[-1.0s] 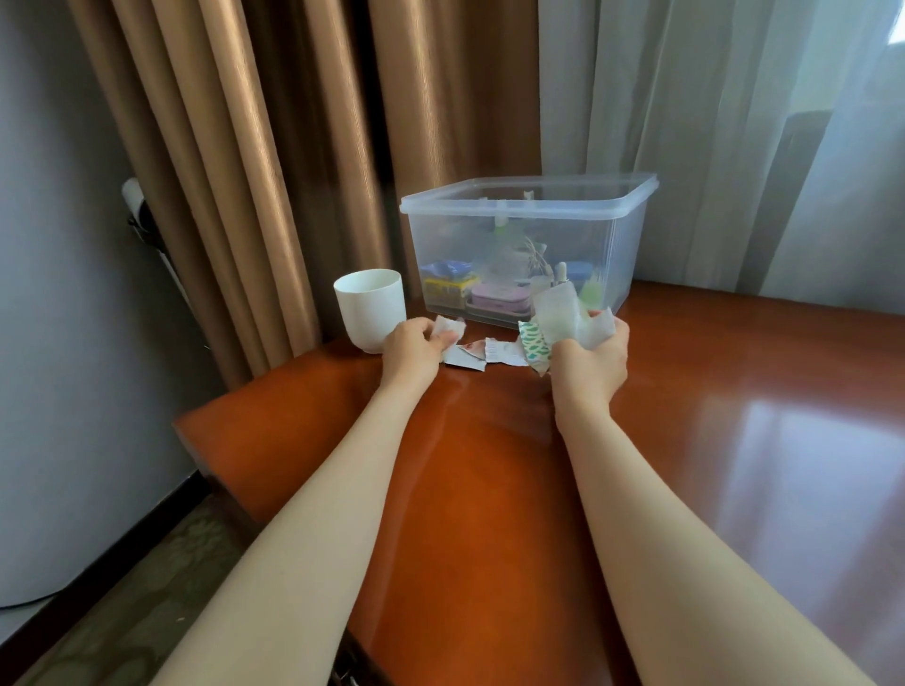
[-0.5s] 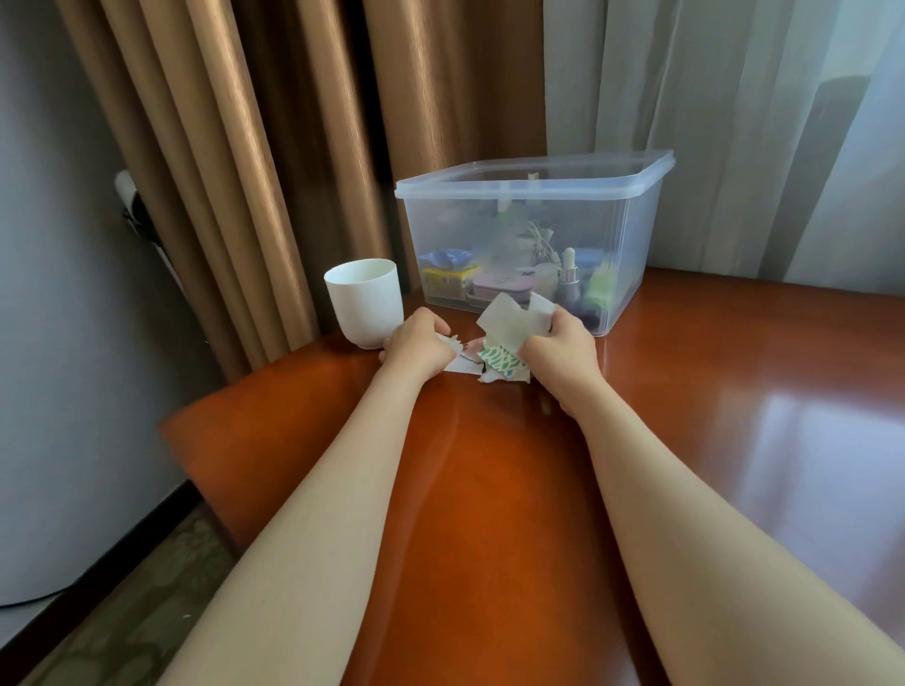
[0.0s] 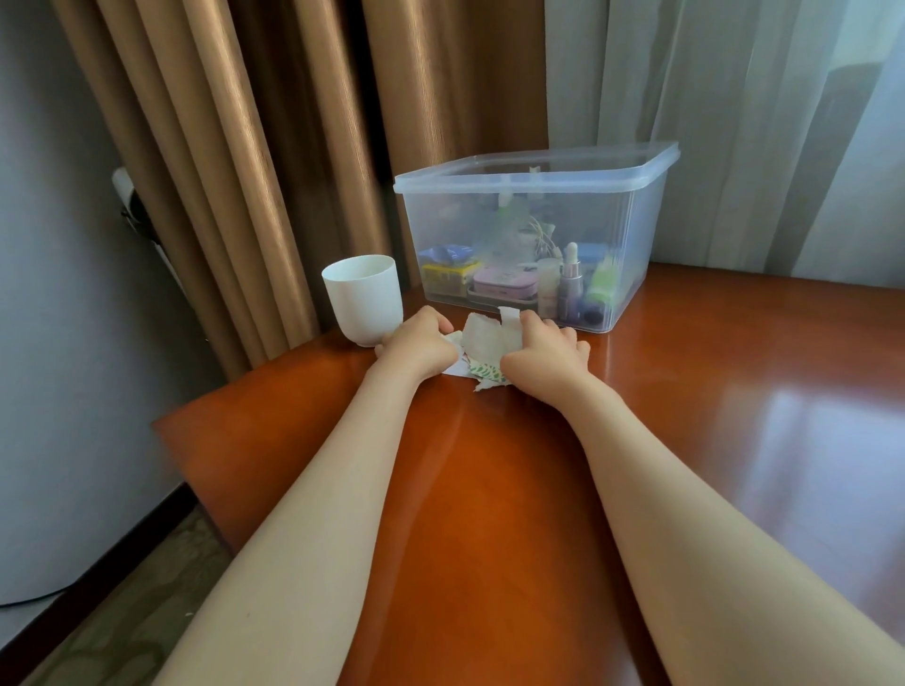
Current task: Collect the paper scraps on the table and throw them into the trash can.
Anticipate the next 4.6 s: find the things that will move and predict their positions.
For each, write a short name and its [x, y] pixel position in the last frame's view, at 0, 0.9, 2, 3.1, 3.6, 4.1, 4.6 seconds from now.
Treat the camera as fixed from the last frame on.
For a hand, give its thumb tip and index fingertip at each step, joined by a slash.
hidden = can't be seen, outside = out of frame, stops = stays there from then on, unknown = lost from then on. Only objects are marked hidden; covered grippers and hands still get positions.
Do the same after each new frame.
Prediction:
bunch of white and green-printed paper scraps: [489, 344] [554, 300] [559, 299] [557, 296] [546, 301] [550, 311] [579, 353]
small white paper scraps: [455, 348] [475, 346] [490, 353] [474, 330] hidden hidden hidden
left hand: [447, 351]/[449, 321] [468, 330]/[475, 319] [489, 355]/[491, 315] [470, 321]/[455, 310] [537, 273]/[519, 259] [554, 316]/[522, 299] [573, 367]/[540, 328]
right hand: [512, 364]/[514, 316] [540, 325]/[563, 297] [543, 321]/[570, 298] [542, 322]/[567, 295] [547, 329]/[548, 294] [542, 333]/[538, 299] [574, 378]/[575, 348]

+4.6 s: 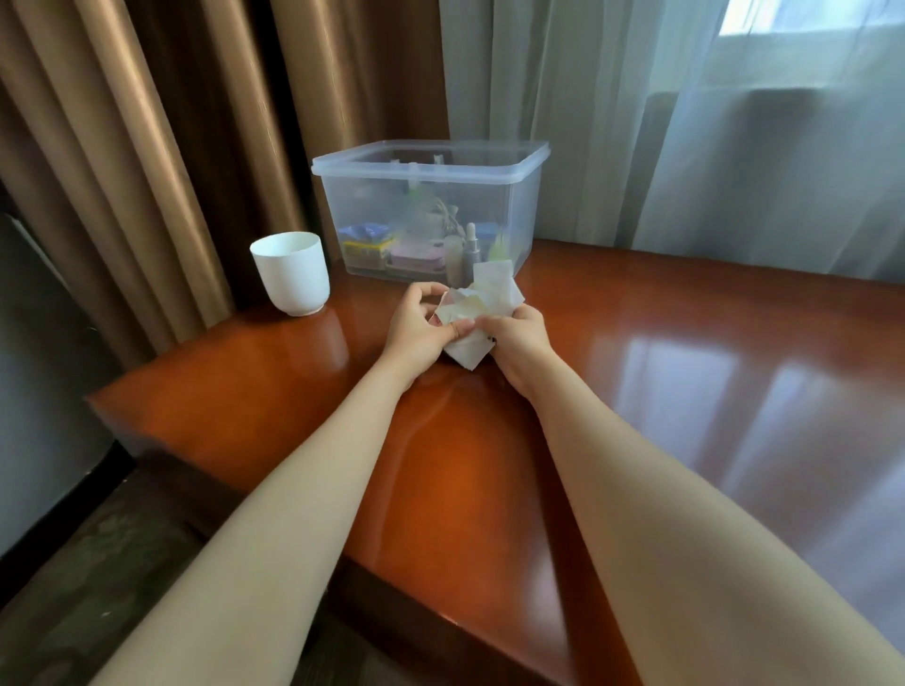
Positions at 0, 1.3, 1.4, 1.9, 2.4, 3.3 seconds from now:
bunch of white and green-printed paper scraps: [478, 310] outside outside hidden hidden hidden
left hand: [474, 320]/[448, 292] outside outside unknown
right hand: [475, 328]/[475, 306] outside outside unknown

